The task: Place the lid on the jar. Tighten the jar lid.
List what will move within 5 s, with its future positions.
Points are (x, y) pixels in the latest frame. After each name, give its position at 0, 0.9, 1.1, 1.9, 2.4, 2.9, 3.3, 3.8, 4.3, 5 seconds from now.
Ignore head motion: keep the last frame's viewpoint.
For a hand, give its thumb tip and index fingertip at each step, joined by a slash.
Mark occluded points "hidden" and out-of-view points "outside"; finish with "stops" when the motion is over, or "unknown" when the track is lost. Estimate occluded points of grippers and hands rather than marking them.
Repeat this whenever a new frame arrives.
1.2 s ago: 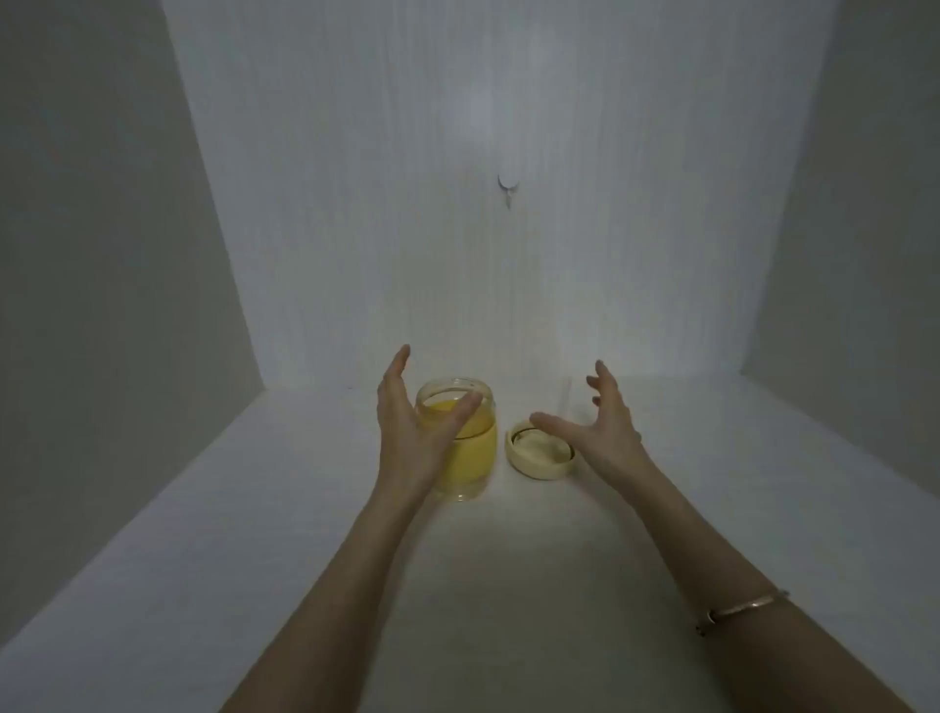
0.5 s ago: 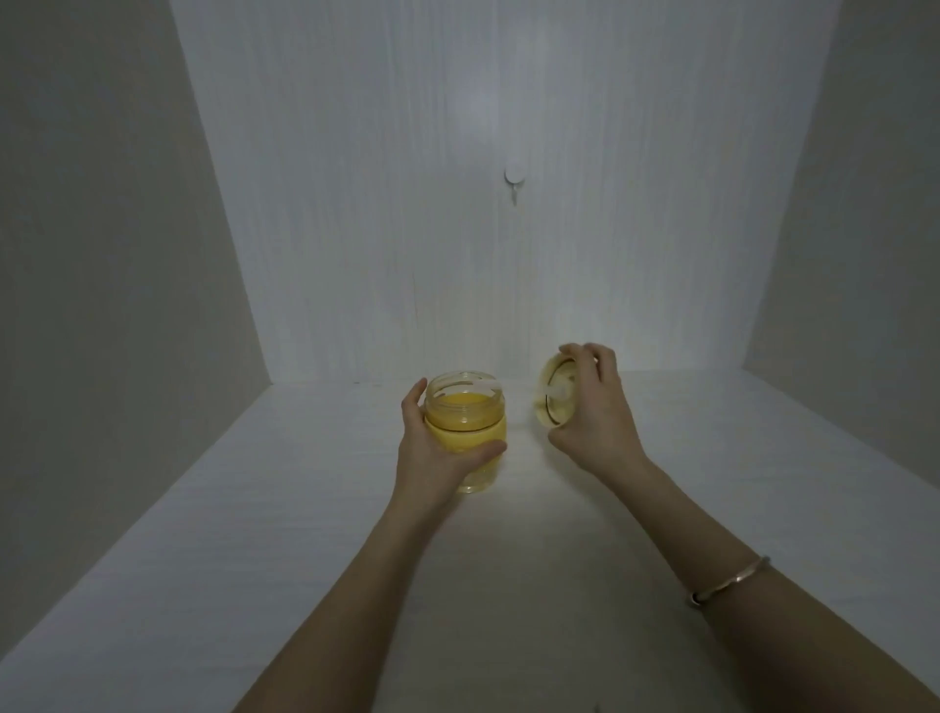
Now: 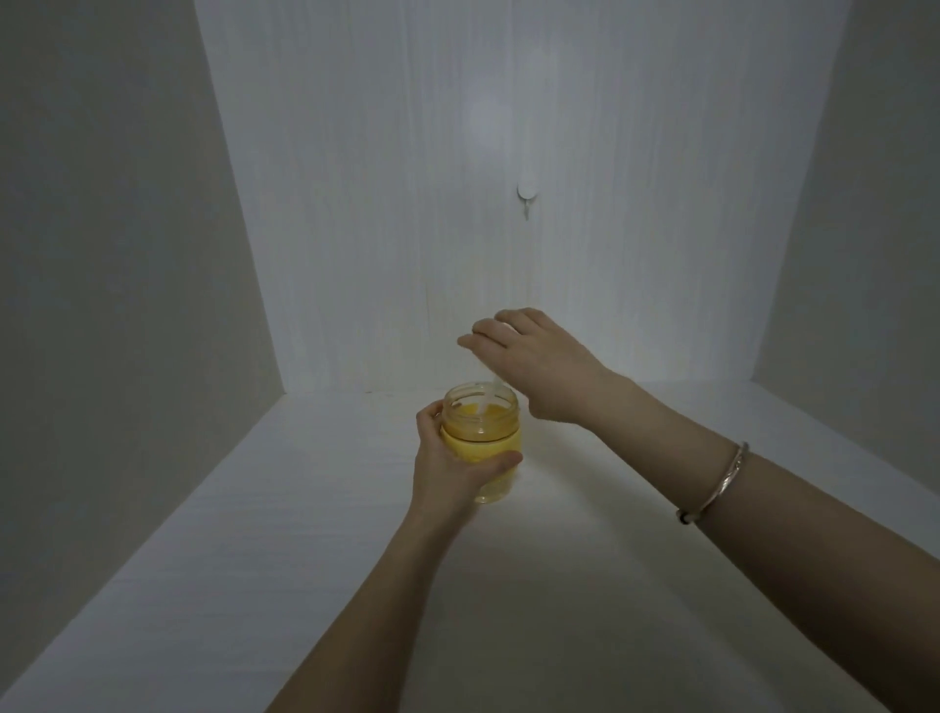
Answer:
cream and yellow jar lid: (542, 399) (479, 394) stops
right hand: (525, 371)/(462, 327) (469, 415)/(453, 359) (466, 410)/(452, 359) (437, 342)/(511, 367) (433, 411)/(451, 366) (433, 407)/(455, 359) (468, 413)/(436, 380) (434, 400)/(453, 377) (441, 379)/(485, 359) (441, 394)/(466, 372)

